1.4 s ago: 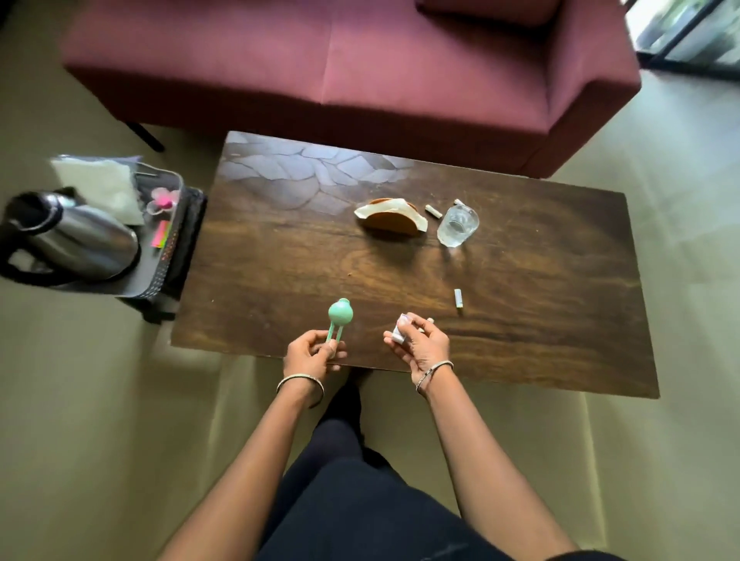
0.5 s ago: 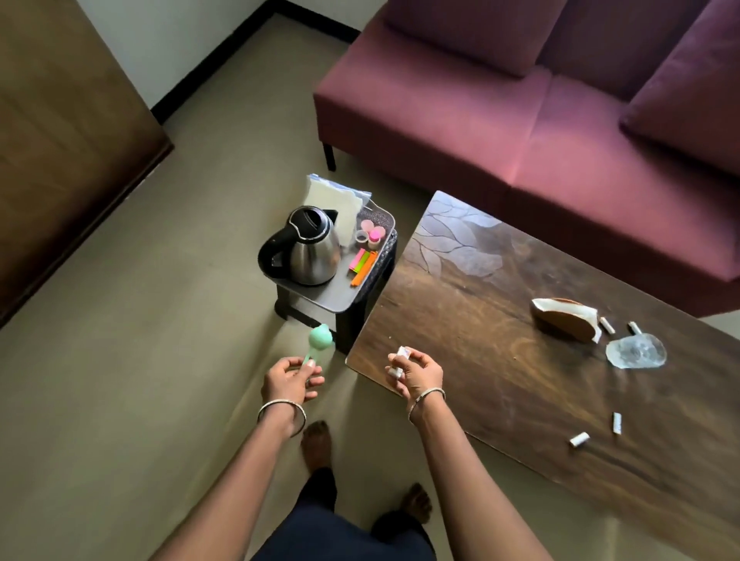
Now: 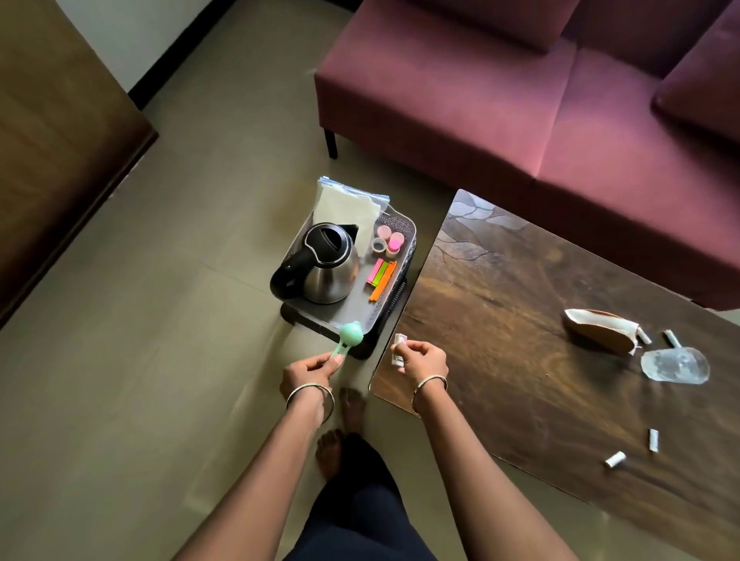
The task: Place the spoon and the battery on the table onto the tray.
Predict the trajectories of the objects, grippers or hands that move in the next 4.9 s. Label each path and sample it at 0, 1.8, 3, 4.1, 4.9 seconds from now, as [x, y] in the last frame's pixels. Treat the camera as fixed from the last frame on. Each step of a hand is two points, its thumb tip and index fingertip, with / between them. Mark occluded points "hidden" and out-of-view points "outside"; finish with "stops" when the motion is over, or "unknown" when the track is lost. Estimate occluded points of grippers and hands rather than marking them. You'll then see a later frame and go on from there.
mint green plastic spoon: [348, 338] [367, 270] stops
small flat white rectangular item: [399, 349] [395, 297] [363, 292] stops
left hand: [341, 355]/[334, 354] [357, 300]/[360, 298] [339, 308]/[342, 307] [381, 356]/[388, 355] [588, 472]/[599, 474]
right hand: [393, 346]/[398, 345] [395, 292]/[399, 292] [361, 287]/[374, 291] [438, 369]/[436, 367] [667, 514]/[668, 513]

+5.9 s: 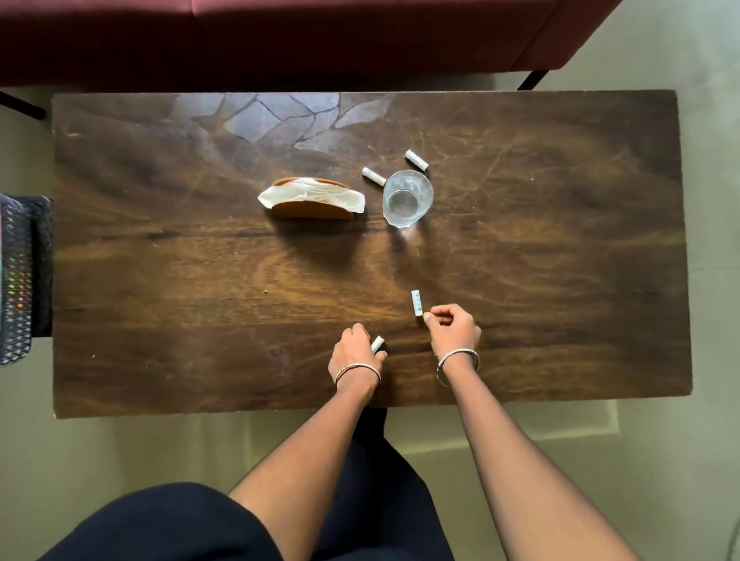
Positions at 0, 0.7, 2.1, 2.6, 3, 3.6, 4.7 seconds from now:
white battery: [377, 344] [364, 332] outside outside outside outside [4, 333]
white battery: [416, 302] [411, 303] [129, 517] outside outside outside hidden
left hand: [384, 350]/[365, 337] [368, 332]/[363, 333] outside outside outside outside outside/[2, 334]
right hand: [428, 316]/[431, 314] [406, 312]/[415, 311] [120, 538]/[129, 513] outside outside outside outside/[3, 311]

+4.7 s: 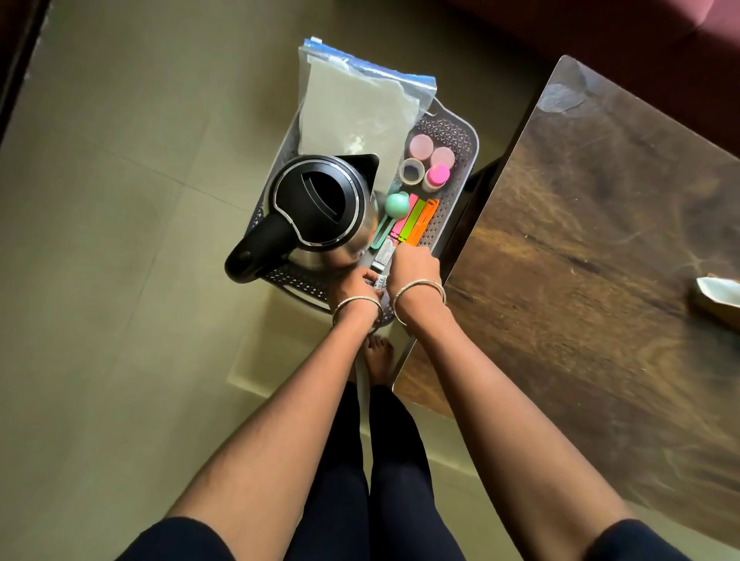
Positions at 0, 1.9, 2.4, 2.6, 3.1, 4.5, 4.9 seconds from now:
left hand: [370, 291]/[375, 280] [374, 307]/[377, 292] [449, 348]/[463, 348] [505, 378]/[520, 378] [723, 518]/outside outside outside
right hand: [396, 275]/[401, 262] [454, 318]/[450, 313] [501, 364]/[495, 356] [560, 404]/[555, 395] outside outside outside

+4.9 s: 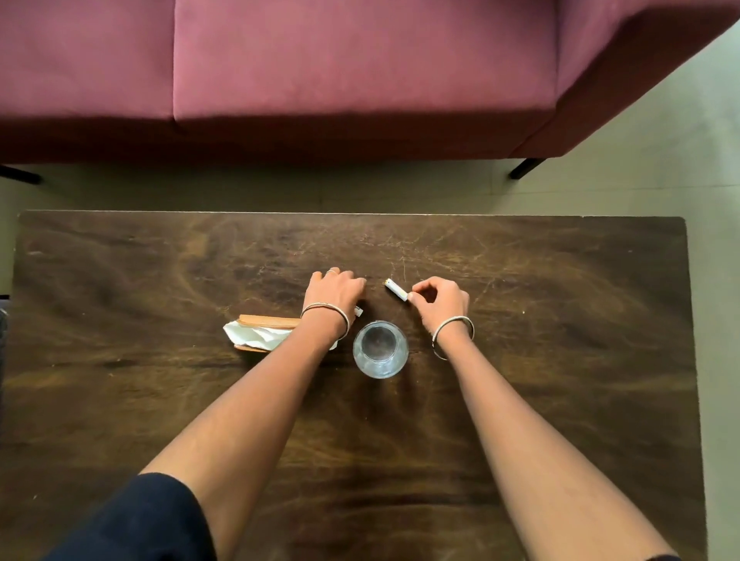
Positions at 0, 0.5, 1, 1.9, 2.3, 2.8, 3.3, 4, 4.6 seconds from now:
white battery: [357, 310] [358, 306] [355, 320] outside outside outside outside outside outside
white battery: [397, 289] [402, 290] [467, 347] outside outside outside outside outside outside
left hand: [351, 308]/[356, 291] [356, 304]/[355, 294] [362, 323]/[349, 318] outside outside outside outside outside outside
right hand: [410, 293]/[413, 291] [405, 298]/[411, 295] [469, 358]/[478, 353] outside outside outside outside outside outside

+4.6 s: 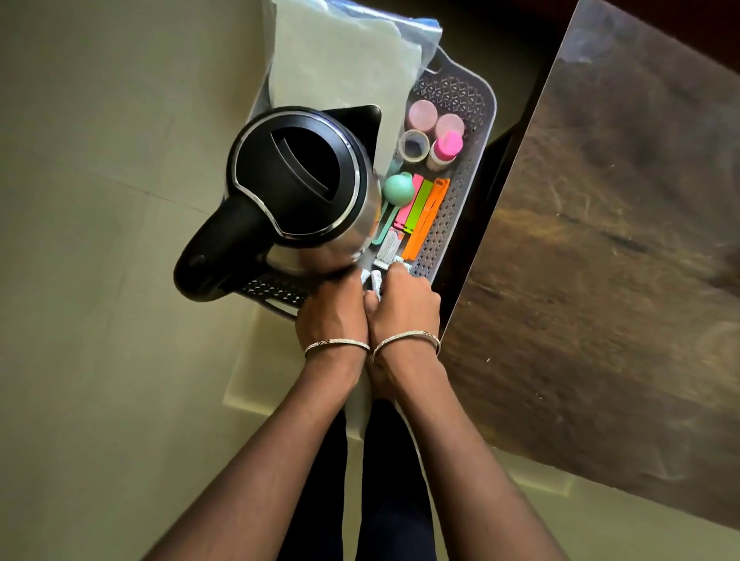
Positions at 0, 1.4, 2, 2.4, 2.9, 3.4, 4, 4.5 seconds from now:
white battery: [376, 282] [373, 288] [372, 290] [373, 294] [372, 296] [371, 297] stops
left hand: [359, 286]/[360, 284] [348, 297]/[374, 252] [350, 298]/[377, 259] [348, 299]/[384, 262] [349, 301]/[377, 259] [346, 303]/[371, 281] [345, 306]/[379, 280] [344, 304]/[366, 257]
right hand: [374, 288]/[386, 288] [406, 262]/[406, 266] [398, 268]/[396, 271] [401, 270]/[395, 270] [404, 271]/[395, 265] [406, 276]/[394, 272] [400, 276]/[389, 271] [406, 277]/[392, 269]

